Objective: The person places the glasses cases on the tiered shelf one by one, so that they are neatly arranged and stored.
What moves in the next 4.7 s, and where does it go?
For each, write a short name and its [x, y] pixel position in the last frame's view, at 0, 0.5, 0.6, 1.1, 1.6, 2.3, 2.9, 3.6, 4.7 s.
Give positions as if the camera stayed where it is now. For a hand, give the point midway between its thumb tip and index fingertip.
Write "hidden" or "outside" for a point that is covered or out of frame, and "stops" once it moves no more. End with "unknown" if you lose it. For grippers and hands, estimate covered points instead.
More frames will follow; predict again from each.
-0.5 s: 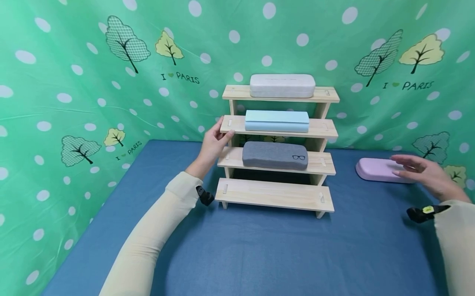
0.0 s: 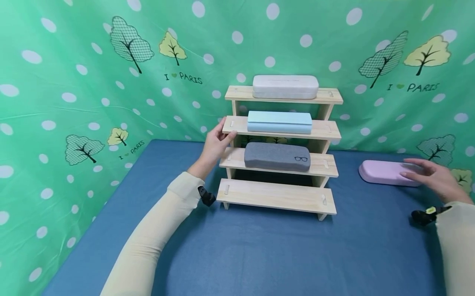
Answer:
pink glasses case: [391, 173] [391, 173] [391, 173] [390, 172] [389, 174] [389, 175] [391, 171] [387, 167] [314, 182]
right hand: [403, 165] [407, 164] [408, 165] [405, 169] [403, 175] [401, 176] [400, 171] [399, 168] [326, 184]

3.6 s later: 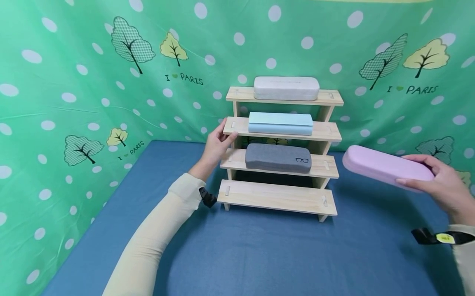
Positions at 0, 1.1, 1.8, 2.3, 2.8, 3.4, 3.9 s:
pink glasses case: [388, 168] [316, 182] [286, 194] [279, 195] stops
right hand: [400, 169] [328, 185] [294, 195] [287, 196] [285, 196] stops

